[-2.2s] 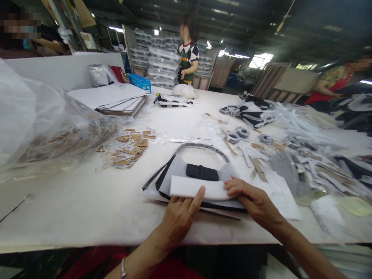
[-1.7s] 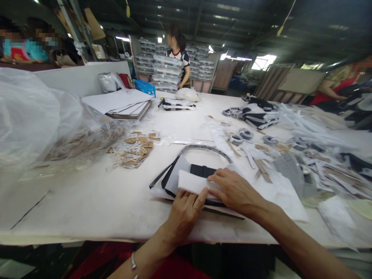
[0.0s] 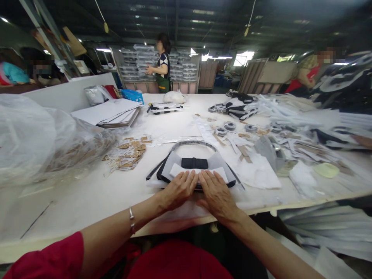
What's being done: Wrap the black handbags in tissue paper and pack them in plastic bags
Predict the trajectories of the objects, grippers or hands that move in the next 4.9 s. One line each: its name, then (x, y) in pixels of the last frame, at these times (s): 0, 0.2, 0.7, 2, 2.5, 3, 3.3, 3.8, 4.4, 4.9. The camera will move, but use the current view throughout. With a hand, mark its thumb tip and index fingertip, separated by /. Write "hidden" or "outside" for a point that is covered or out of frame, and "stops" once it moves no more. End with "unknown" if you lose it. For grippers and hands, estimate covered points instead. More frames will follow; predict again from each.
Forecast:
black handbag: (194, 167) (195, 166) (193, 163) hidden hidden (163, 142) (180, 155) (184, 163) (175, 165) (175, 165)
white foam pad: (197, 174) (198, 173) (193, 165) hidden hidden hidden (180, 153) (190, 168) (181, 170) (181, 170)
translucent tissue paper strip: hidden hidden hidden (210, 137) (207, 137) (200, 157) (194, 184) (198, 137) (195, 150) (186, 143)
left hand: (191, 186)/(198, 176) (191, 183)/(198, 174) (189, 179)/(196, 166) unknown
right hand: (198, 197)/(198, 176) (200, 188)/(198, 173) (201, 175)/(199, 172) (216, 145)/(215, 146) (213, 143)/(212, 145) (206, 165)/(207, 165) (199, 204)/(195, 201) (192, 146)/(194, 149) (188, 153)/(193, 146) (183, 144)/(184, 132)

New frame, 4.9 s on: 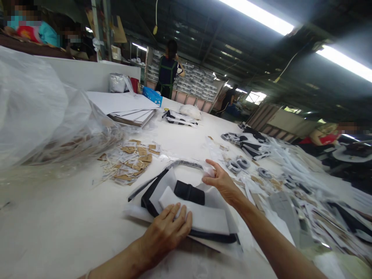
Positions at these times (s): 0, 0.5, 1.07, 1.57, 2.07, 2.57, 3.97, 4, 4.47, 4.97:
white foam pad: (194, 214) (191, 215) (190, 215) (190, 210) (192, 212) (191, 211) (192, 215) (192, 213) (187, 208) (187, 207)
translucent tissue paper strip: (206, 177) (202, 214) (206, 237) (203, 223) outside (204, 244) (206, 234) (207, 232) (204, 216) (205, 212)
left hand: (184, 225)/(192, 215) (195, 248)/(192, 220) (195, 233)/(205, 231) (193, 231)/(206, 229) (193, 229)/(205, 227) (193, 231)/(202, 228) (200, 241)/(202, 238) (199, 240)/(202, 239) (206, 234)/(201, 237) (198, 221)/(200, 226)
right hand: (204, 178)/(206, 161) (206, 231)/(204, 207) (218, 275)/(220, 251) unknown

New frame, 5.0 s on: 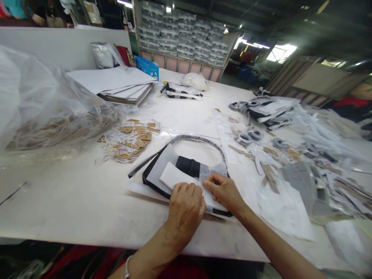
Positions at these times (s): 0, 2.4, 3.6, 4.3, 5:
white foam pad: (187, 181) (194, 186) (193, 186) (184, 185) (193, 184)
translucent tissue paper strip: (206, 186) (205, 184) (202, 179) (201, 177) (207, 171)
left hand: (198, 194)/(200, 199) (206, 210)/(209, 202) (204, 207)/(208, 201) (201, 206)/(207, 196) (176, 200)/(182, 183)
right hand: (204, 183)/(207, 187) (312, 193)/(316, 192) (205, 161)/(204, 149) (200, 197)/(195, 183) (205, 197)/(202, 179)

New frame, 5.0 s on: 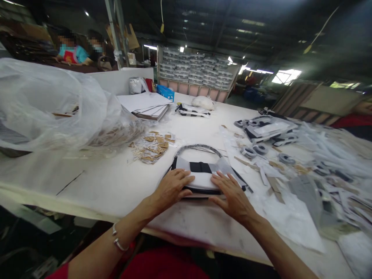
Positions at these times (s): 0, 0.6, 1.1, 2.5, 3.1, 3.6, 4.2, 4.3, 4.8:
translucent tissue paper strip: (214, 170) (217, 177) (220, 179) (216, 174) (216, 177) (214, 176) (219, 178) (221, 179) (222, 182)
left hand: (189, 193)/(194, 179) (182, 198)/(192, 191) (181, 196)/(190, 190) (179, 197)/(180, 184) (178, 197)/(181, 185) (181, 196)/(181, 182) (180, 195)/(186, 184) stops
right hand: (213, 193)/(210, 177) (200, 194)/(191, 182) (191, 198)/(191, 181) (188, 182)/(185, 180) (188, 181)/(185, 178) (181, 182)/(177, 179) (193, 186)/(189, 179) (197, 189)/(194, 180) (194, 204)/(195, 182)

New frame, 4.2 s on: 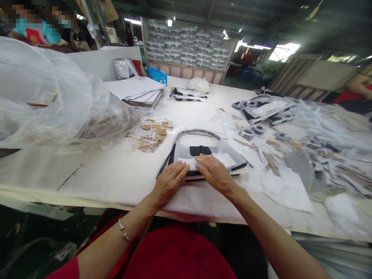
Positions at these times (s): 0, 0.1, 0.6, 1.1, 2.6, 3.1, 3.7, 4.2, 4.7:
black handbag: (202, 157) (203, 158) (204, 159) (206, 155) hidden hidden (187, 144) (190, 147) (206, 156)
white foam pad: (206, 163) (207, 164) (208, 164) (209, 156) hidden hidden hidden hidden (210, 160)
translucent tissue paper strip: (221, 159) (223, 160) (224, 163) (229, 158) hidden hidden (200, 136) (203, 139) (228, 162)
translucent tissue paper strip: hidden hidden hidden hidden (238, 140) (235, 142) (221, 169) (212, 189) (201, 189)
left hand: (183, 178)/(189, 167) (184, 178)/(189, 170) (181, 177)/(190, 169) (180, 169)/(193, 161) unknown
right hand: (196, 168)/(191, 163) (199, 172)/(196, 163) (197, 185)/(197, 165) (199, 167)/(197, 156) (245, 144)/(243, 146) (241, 145)/(240, 149) (231, 179)/(231, 182) (204, 183)/(204, 167) (207, 201)/(200, 197)

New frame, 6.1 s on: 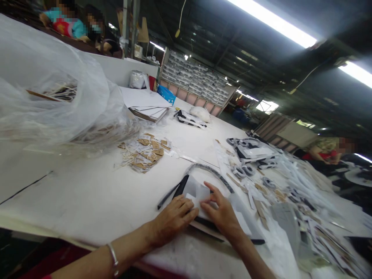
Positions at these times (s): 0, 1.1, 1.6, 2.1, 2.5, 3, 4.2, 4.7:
black handbag: (206, 208) (212, 205) (212, 206) (211, 210) (209, 212) (210, 212) (201, 200) (201, 200)
white foam pad: (208, 207) (215, 212) (215, 214) (210, 217) (208, 218) (211, 220) (197, 206) (197, 206)
translucent tissue paper strip: hidden (232, 217) (232, 220) hidden hidden hidden (213, 214) (213, 214)
translucent tissue paper strip: (202, 198) (193, 261) outside (200, 215) (199, 211) (197, 206) (190, 196) (190, 196)
left hand: (191, 217)/(200, 212) (192, 219)/(202, 215) (189, 218)/(200, 217) (195, 244)/(198, 230) (195, 216)/(195, 223) (204, 231)/(209, 225) unknown
right hand: (204, 202)/(205, 183) outside/(187, 272) outside (201, 207)/(201, 215) (199, 200)/(201, 206) (197, 201)/(200, 204) (325, 242)/(319, 250) (337, 250)/(339, 262)

